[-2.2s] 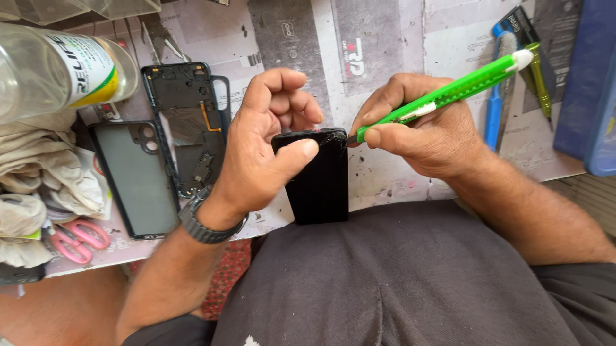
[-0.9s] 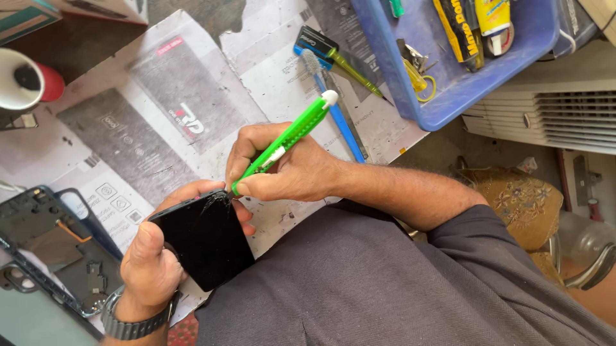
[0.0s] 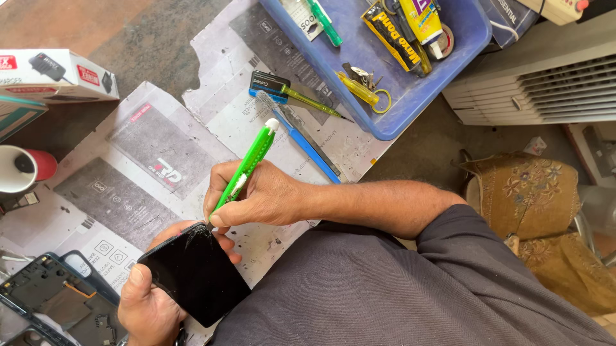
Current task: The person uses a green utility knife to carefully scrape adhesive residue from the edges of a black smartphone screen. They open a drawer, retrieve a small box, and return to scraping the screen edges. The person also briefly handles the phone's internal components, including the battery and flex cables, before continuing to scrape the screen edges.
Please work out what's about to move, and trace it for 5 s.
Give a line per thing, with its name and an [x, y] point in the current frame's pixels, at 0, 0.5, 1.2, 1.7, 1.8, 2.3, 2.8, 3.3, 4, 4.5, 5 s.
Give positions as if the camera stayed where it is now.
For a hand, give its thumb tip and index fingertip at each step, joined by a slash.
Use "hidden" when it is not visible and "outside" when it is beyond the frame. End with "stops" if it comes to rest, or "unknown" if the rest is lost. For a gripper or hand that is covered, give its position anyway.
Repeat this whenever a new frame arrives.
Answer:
black smartphone with cracked screen: [195, 272] [198, 280] [194, 285] [177, 289] [174, 288] [181, 290] [167, 272] [189, 269] [202, 293] stops
green utility knife: [244, 171] [251, 181] [260, 168] [217, 196] stops
thin black pry tool: hidden hidden hidden hidden hidden hidden [346, 45] [253, 190] [233, 230] stops
left hand: [137, 265]/[199, 223] [141, 248]/[202, 217] [128, 270]/[194, 228] [113, 284]/[186, 235] [111, 283]/[182, 235] [111, 291]/[175, 236] [90, 261]/[160, 219] [121, 255]/[194, 213] [143, 286]/[209, 240] [147, 287]/[214, 239] [146, 290]/[216, 240]
right hand: [217, 222]/[216, 211] [224, 222]/[216, 203] [243, 198]/[241, 179] [341, 63]/[344, 49] [345, 86]/[350, 70] [325, 77]/[323, 64] [364, 29]/[357, 21] [270, 175]/[264, 166] [245, 218]/[240, 213] [242, 216]/[239, 214] [236, 221]/[228, 216]

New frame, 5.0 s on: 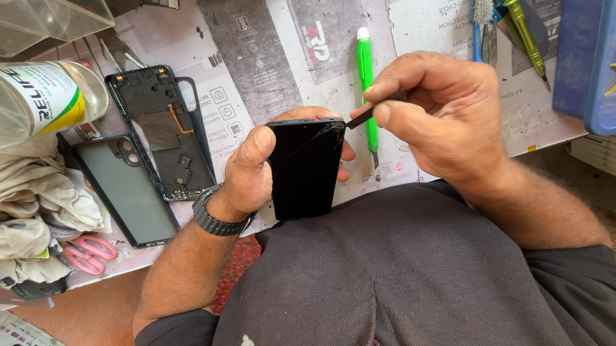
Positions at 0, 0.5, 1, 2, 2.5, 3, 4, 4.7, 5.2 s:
black smartphone with cracked screen: [306, 167] [309, 168] [312, 169] [312, 171] [311, 173] [312, 174] [310, 167] [309, 167] [328, 176]
thin black pry tool: [370, 113] [358, 121] [356, 118] [383, 106] [375, 103] [373, 106] [348, 126] [354, 132] [344, 136]
left hand: [259, 133]/[335, 120] [264, 135]/[335, 120] [278, 139]/[339, 119] [262, 138]/[345, 124] [273, 130]/[344, 126] [274, 133]/[342, 130] [292, 130]/[330, 119] [299, 138]/[316, 93] [323, 144]/[338, 119]
right hand: [378, 109]/[374, 98] [366, 115]/[369, 104] [362, 106]/[364, 95] [366, 127]/[371, 127] [356, 125]/[362, 118] [358, 132]/[365, 125] [354, 128]/[353, 130] [367, 117]/[358, 136] [357, 122]/[349, 138]

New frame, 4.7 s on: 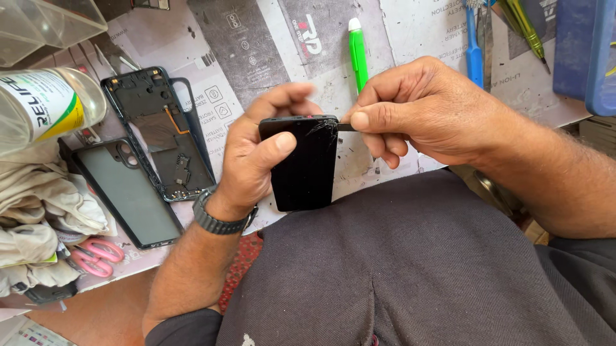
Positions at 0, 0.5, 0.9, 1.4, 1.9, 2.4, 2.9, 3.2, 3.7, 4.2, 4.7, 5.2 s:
black smartphone with cracked screen: [302, 163] [320, 172] [310, 170] [309, 173] [305, 176] [309, 178] [314, 177] stops
thin black pry tool: [346, 127] [336, 131] [337, 125] [327, 134] [317, 139] [314, 142] [335, 124] [333, 141] [314, 134] [312, 137] [314, 135] [320, 139]
left hand: [290, 135]/[307, 89] [316, 140]/[328, 115] [306, 140]/[312, 115] [299, 140]/[312, 123] [291, 148]/[298, 132] [285, 148]/[296, 134] [289, 144]/[295, 129] [289, 145]/[295, 129] [288, 148]/[294, 132] [288, 147]/[294, 131] [290, 142]/[299, 131] [290, 144]/[300, 134]
right hand: [358, 112]/[351, 131] [348, 117]/[341, 134] [348, 130]/[339, 127] [336, 144]/[341, 136] [329, 149]/[332, 142] [324, 150]/[330, 146] [356, 127]/[350, 120] [352, 135]/[344, 133] [335, 139]/[326, 131] [322, 144]/[327, 131] [323, 141]/[332, 135] [330, 146]/[336, 131]

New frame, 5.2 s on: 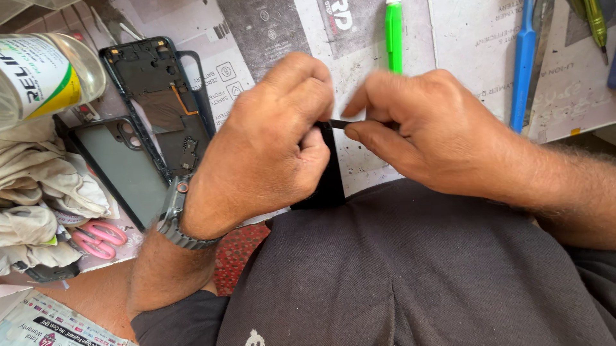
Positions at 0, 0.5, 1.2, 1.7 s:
black smartphone with cracked screen: [330, 168] [329, 167] [312, 180] [276, 183]
thin black pry tool: [341, 124] [337, 123] [325, 106] [300, 146]
left hand: [308, 128]/[322, 118] [298, 123]/[318, 108] [300, 122]/[311, 99] [216, 285]/[205, 290]
right hand: [351, 133]/[359, 117] [347, 131]/[357, 123] [335, 107]/[349, 110] [324, 177]/[327, 174]

